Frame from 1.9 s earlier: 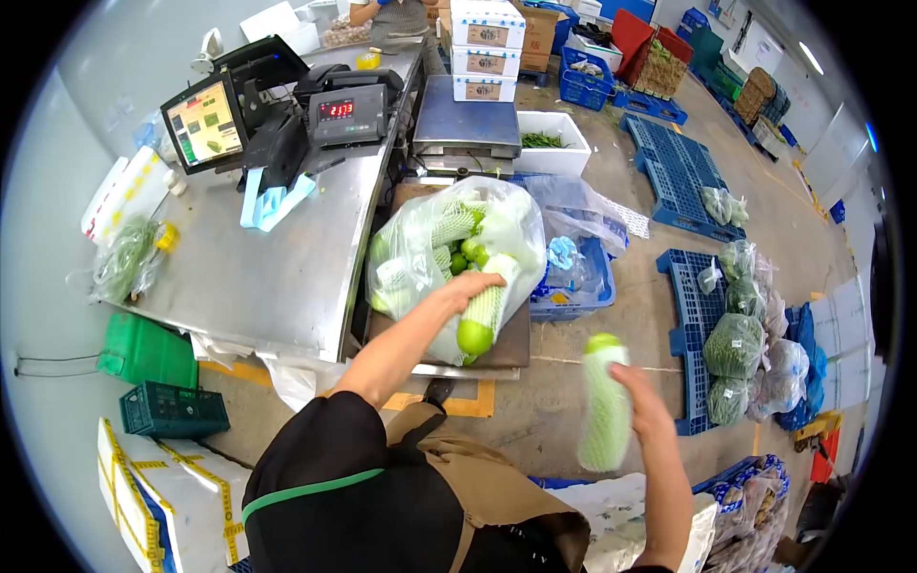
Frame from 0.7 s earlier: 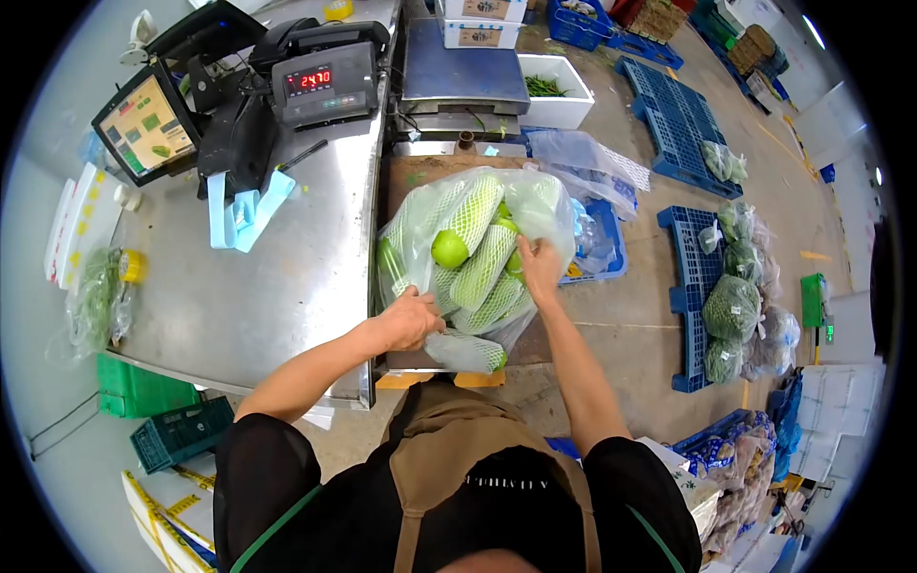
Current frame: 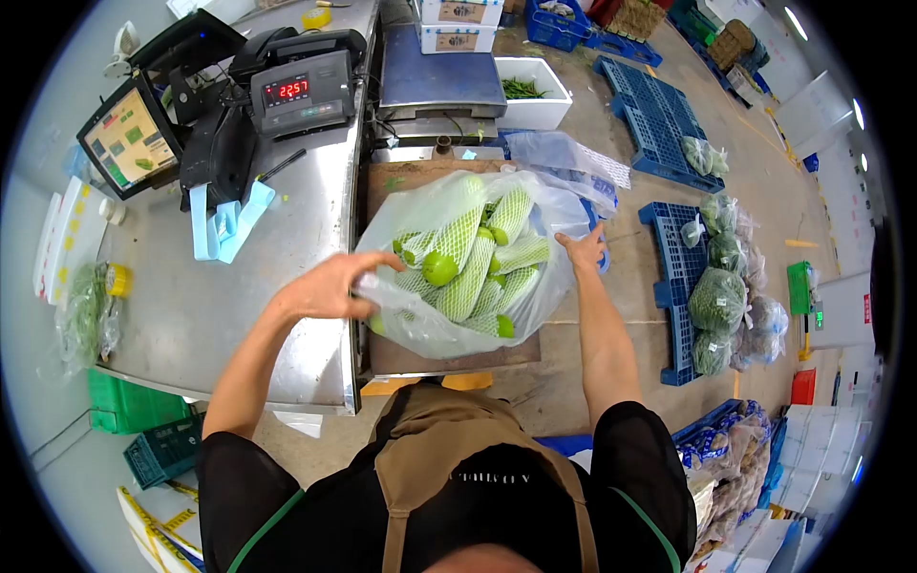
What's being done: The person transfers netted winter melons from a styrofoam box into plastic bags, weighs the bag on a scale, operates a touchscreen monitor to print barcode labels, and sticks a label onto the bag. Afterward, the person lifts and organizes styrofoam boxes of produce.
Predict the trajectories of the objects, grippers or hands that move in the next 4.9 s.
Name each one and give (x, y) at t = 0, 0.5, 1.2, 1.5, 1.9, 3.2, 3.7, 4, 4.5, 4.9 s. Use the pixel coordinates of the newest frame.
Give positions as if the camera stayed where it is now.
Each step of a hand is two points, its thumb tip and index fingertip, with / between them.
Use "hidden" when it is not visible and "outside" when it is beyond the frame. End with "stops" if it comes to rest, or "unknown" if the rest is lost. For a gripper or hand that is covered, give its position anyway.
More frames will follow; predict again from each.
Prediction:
left hand: (373, 306)/(382, 285) (418, 198)/(415, 182) (422, 200)/(410, 179) (472, 229)/(456, 201) (488, 270)/(466, 228) (415, 349)/(415, 341) (347, 416)/(344, 422) (225, 351)/(234, 361) (149, 294)/(154, 306) (144, 274)/(149, 287)
right hand: (562, 238)/(593, 232) (616, 185)/(606, 182) (629, 197)/(628, 206) (594, 213)/(598, 220) (567, 254)/(568, 230) (647, 382)/(642, 392) (418, 441)/(431, 440) (330, 410)/(338, 407) (232, 364)/(241, 350) (228, 330)/(238, 326)

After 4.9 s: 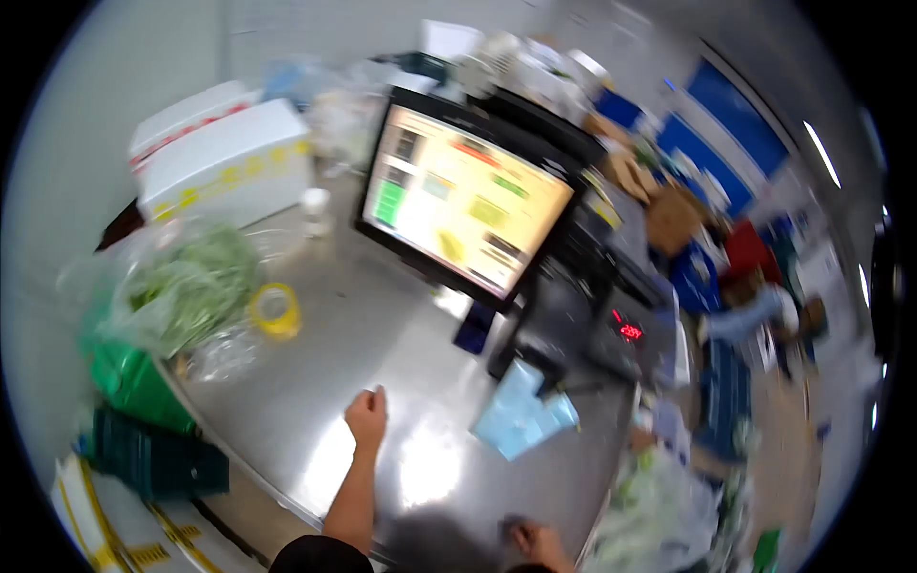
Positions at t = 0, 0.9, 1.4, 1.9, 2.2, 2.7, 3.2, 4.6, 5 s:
translucent plastic bag of melons: (652, 516) (652, 516) (652, 516) (652, 516) (652, 516) (652, 516) (652, 516) (666, 528) (666, 530)
left hand: (380, 389)/(375, 406) (555, 517)/(546, 515) outside outside outside outside (687, 555)/(695, 540) (708, 558)/(703, 539) (702, 560)/(699, 543)

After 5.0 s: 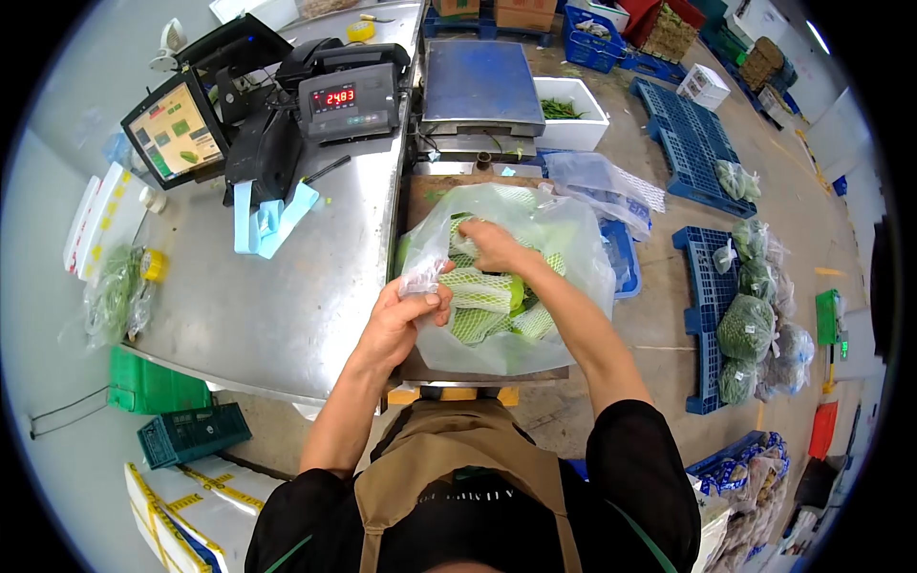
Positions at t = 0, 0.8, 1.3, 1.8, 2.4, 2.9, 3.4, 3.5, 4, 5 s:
translucent plastic bag of melons: (504, 276) (477, 284) (483, 269) stops
left hand: (437, 297)/(450, 268) (455, 317)/(467, 306) (409, 379)/(423, 384) (381, 390)/(393, 392) (243, 322)/(253, 324) (172, 283)/(178, 283) (161, 247)/(165, 248) (160, 242)/(164, 244) stops
right hand: (481, 256)/(463, 235) (703, 565)/(725, 561) (609, 572)/(621, 561) (660, 563)/(672, 554) (629, 497)/(645, 483) (234, 274)/(233, 276) (156, 236)/(148, 224) (156, 228)/(147, 216) (150, 202)/(142, 189) (157, 180)/(151, 164)

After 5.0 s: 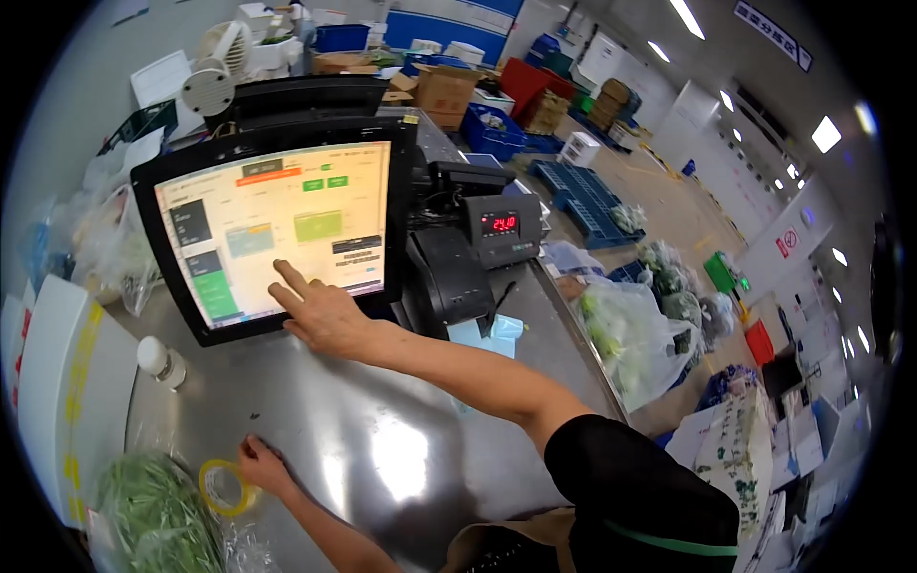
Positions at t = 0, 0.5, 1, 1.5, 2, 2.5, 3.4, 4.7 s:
right hand: (294, 327)/(280, 289) (297, 323)/(282, 286) (288, 308)/(274, 273) (278, 309)/(262, 276) (307, 366)/(285, 339) (307, 361)/(283, 335) (260, 315)/(234, 286) (321, 339)/(300, 310)

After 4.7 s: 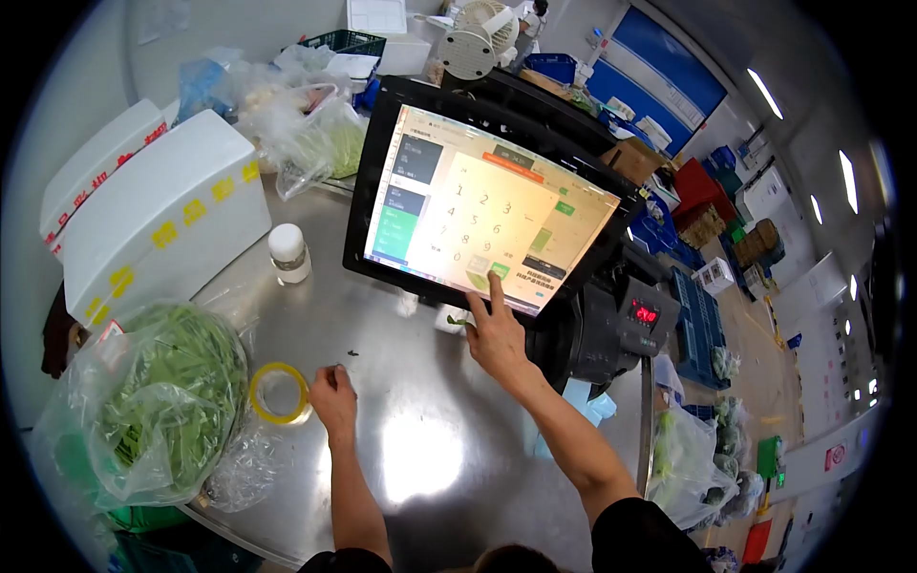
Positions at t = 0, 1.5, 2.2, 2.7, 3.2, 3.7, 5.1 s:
translucent plastic bag of melons: (691, 466) (691, 466) (694, 476) (727, 478) (724, 463) (718, 465) (678, 481)
left hand: (339, 368)/(342, 374) (628, 462)/(624, 455) (737, 494)/(736, 495) (758, 452)/(759, 449) (747, 474)/(748, 468) (755, 478)/(751, 482) (698, 441)/(700, 442)
right hand: (474, 329)/(473, 294) (740, 503)/(757, 498) (717, 474)/(715, 469) (763, 483)/(752, 483) (747, 483)/(754, 452) (759, 456)/(734, 464) (707, 502)/(706, 506)

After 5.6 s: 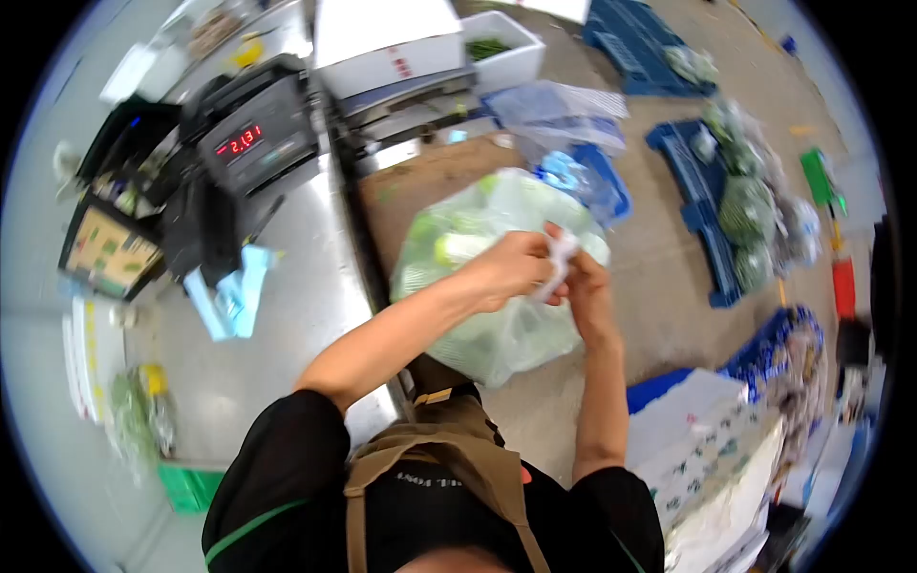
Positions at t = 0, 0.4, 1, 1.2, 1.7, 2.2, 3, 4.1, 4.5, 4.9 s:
blue-backed barcode label strip: (229, 295) (229, 295) (229, 295) (229, 295) (229, 295) (229, 295) (233, 317) (219, 321) (221, 316) (227, 320)
left hand: (556, 272)/(567, 265) (502, 212)/(507, 203) (484, 229)/(480, 203) (352, 289)/(352, 262) (192, 340)/(192, 333) (191, 324)/(193, 313) (200, 320)/(205, 307) (192, 307)/(195, 295) (191, 300)/(190, 285) (196, 305)/(196, 288)
right hand: (604, 278)/(555, 235) (533, 309)/(540, 318) (499, 336)/(508, 325) (506, 334)/(515, 315) (252, 384)/(238, 376) (201, 351)/(188, 346) (188, 308)/(179, 301) (180, 294)/(173, 289) (180, 298)/(177, 295) (183, 292)/(182, 290)

